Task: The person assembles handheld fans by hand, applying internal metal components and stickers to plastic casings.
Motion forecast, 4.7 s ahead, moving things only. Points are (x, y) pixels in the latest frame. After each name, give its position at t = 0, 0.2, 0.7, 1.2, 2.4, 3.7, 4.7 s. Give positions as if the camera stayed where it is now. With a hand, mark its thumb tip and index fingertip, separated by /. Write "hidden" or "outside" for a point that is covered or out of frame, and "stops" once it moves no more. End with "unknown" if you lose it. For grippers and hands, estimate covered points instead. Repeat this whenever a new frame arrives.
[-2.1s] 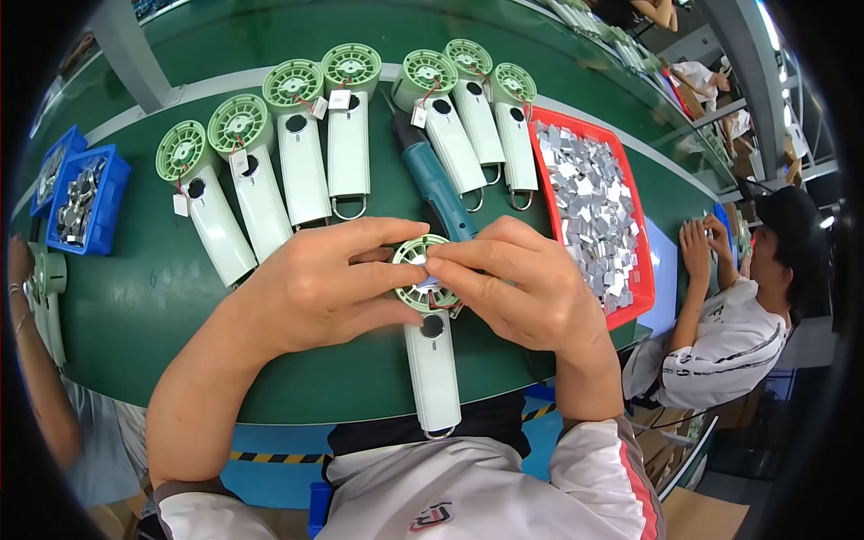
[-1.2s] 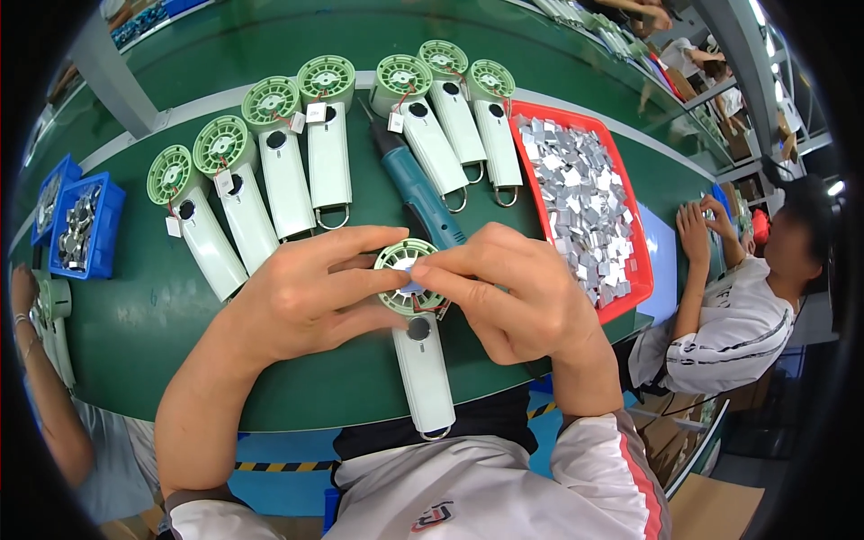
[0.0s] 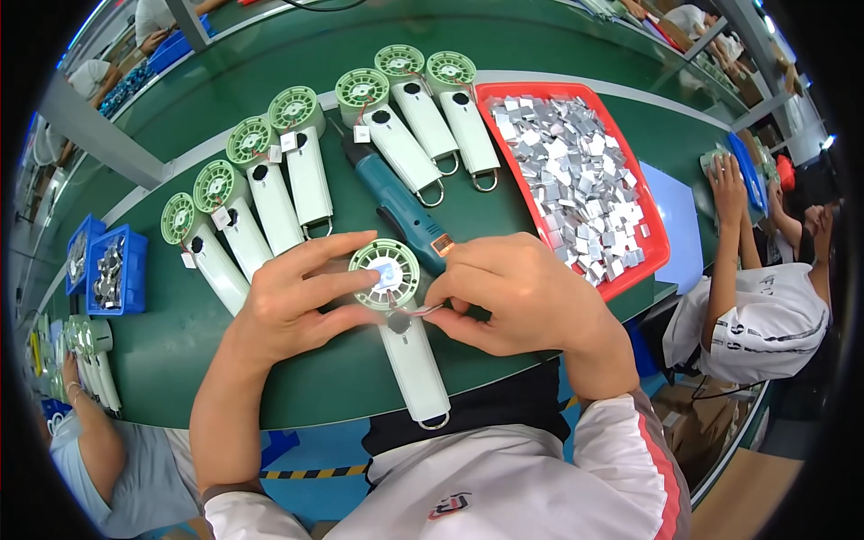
mint green handheld fan: (404, 335) (405, 336) (405, 336) (405, 338) (422, 329) (402, 348) (407, 339)
left hand: (377, 322)/(376, 268) (378, 321)/(380, 270) (387, 321)/(384, 256) (388, 318)/(379, 243) (408, 278)/(398, 253) (359, 301)/(361, 291) (373, 289)/(373, 276)
right hand: (433, 312)/(438, 301) (438, 304)/(441, 300) (441, 285)/(430, 277) (426, 280)/(413, 263) (440, 251)/(430, 241) (390, 313)/(391, 302) (418, 312)/(413, 308)

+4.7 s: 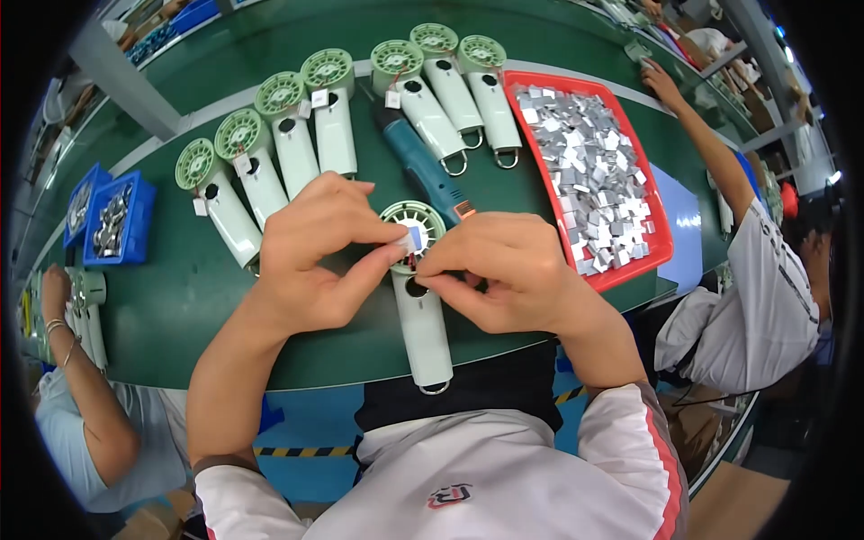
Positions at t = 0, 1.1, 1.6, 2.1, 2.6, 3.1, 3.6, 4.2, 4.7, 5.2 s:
left hand: (390, 250)/(393, 234) (398, 247)/(408, 231) (395, 251)/(407, 234) (389, 249)/(402, 234) (392, 254)/(403, 238) (395, 260)/(399, 249) (373, 263)/(378, 253) (372, 256)/(384, 242) (396, 283)/(401, 270) (395, 277)/(391, 269)
right hand: (431, 278)/(429, 271) (435, 281)/(414, 266) (437, 284)/(422, 273) (435, 280)/(426, 266) (440, 259)/(425, 198) (423, 277)/(411, 189) (398, 279)/(378, 210) (429, 257)/(420, 238) stops

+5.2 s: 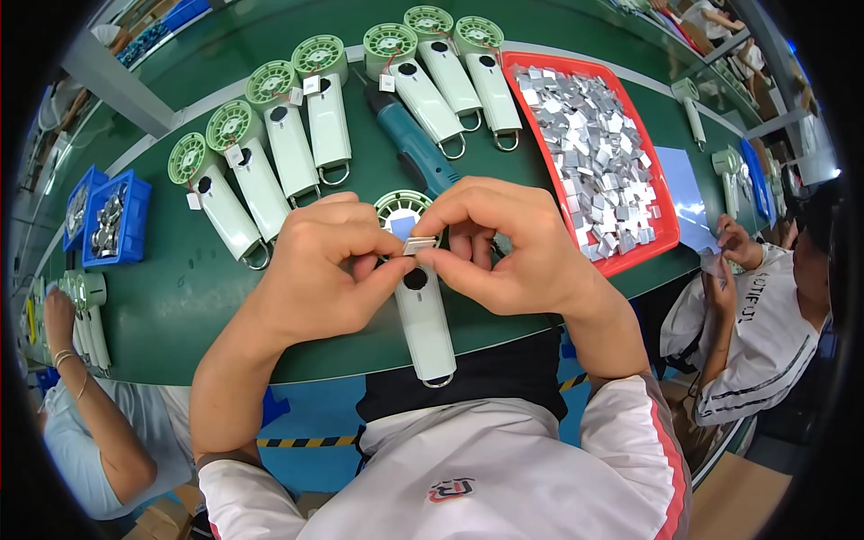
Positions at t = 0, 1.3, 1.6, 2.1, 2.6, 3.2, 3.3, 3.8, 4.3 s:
left hand: (398, 268)/(394, 260) (401, 266)/(411, 213) (400, 262)/(406, 209) (405, 263)/(408, 204) (406, 261)/(411, 194) stops
right hand: (431, 250)/(425, 231) (444, 248)/(427, 239) (435, 243)/(418, 237) (440, 239)/(403, 238) (436, 242)/(395, 240) (441, 246)/(415, 238) (440, 247)/(415, 239) (443, 249)/(420, 244) (432, 236)/(405, 231)

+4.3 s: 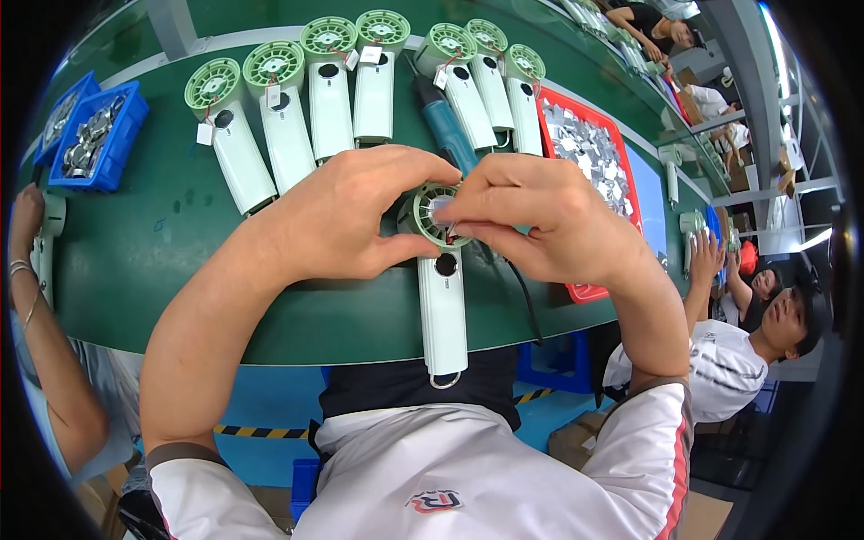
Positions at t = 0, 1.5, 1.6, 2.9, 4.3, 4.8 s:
mint green handheld fan: (443, 286) (442, 287) (441, 288) (425, 295) stops
left hand: (429, 248)/(455, 181) (426, 220)/(418, 215) (426, 220)/(418, 213) (428, 229)/(422, 220) (432, 238)/(422, 216) (433, 228)/(420, 220)
right hand: (466, 226)/(448, 215) (456, 249)/(465, 236) (450, 250)/(461, 236) (429, 248)/(445, 244) (451, 229)/(449, 219) (434, 251)/(443, 242)

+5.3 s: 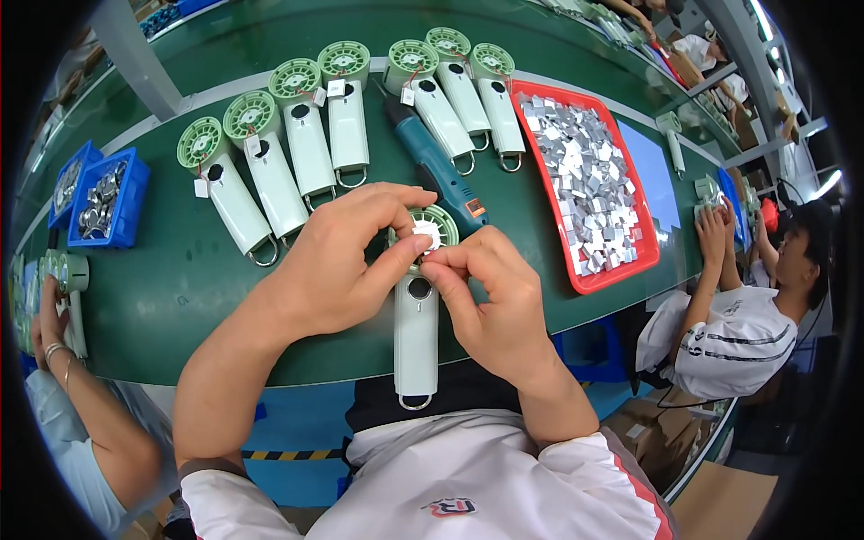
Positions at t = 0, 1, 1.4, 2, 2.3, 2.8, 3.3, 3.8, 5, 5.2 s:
left hand: (415, 242)/(400, 239) (422, 240)/(407, 237) (412, 236)/(405, 234) (407, 237)/(421, 216) (412, 237)/(421, 214) (408, 263)/(423, 209) (405, 278)/(401, 247) (402, 272)/(405, 252) (397, 272)/(418, 255) (396, 274)/(418, 256)
right hand: (427, 269)/(431, 261) (461, 257)/(433, 251) (450, 264)/(432, 251) (444, 260)/(432, 240) (441, 267)/(433, 250) (461, 242)/(442, 219) (439, 247)/(439, 221) (436, 246)/(430, 227) (435, 243)/(428, 227) (428, 243)/(423, 227)

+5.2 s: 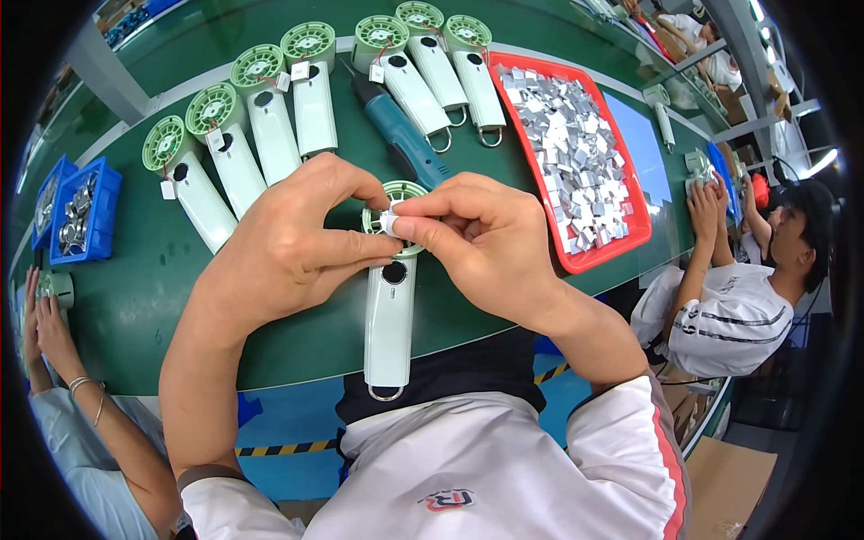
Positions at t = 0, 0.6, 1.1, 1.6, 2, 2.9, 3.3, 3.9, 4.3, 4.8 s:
left hand: (373, 262)/(394, 242) (375, 261)/(389, 228) (384, 237)/(391, 205) (382, 232)/(386, 206) (361, 240)/(367, 213) (364, 234)/(376, 208) (364, 239)/(379, 212) (381, 237)/(385, 209) stops
right hand: (406, 227)/(400, 211) (407, 221)/(400, 199) (410, 221)/(410, 193) (416, 240)/(421, 219) (387, 248)/(395, 230) (382, 247)/(389, 230) (390, 248)/(394, 236) (422, 261)/(416, 241) (413, 260)/(409, 244) (415, 259)/(412, 244)

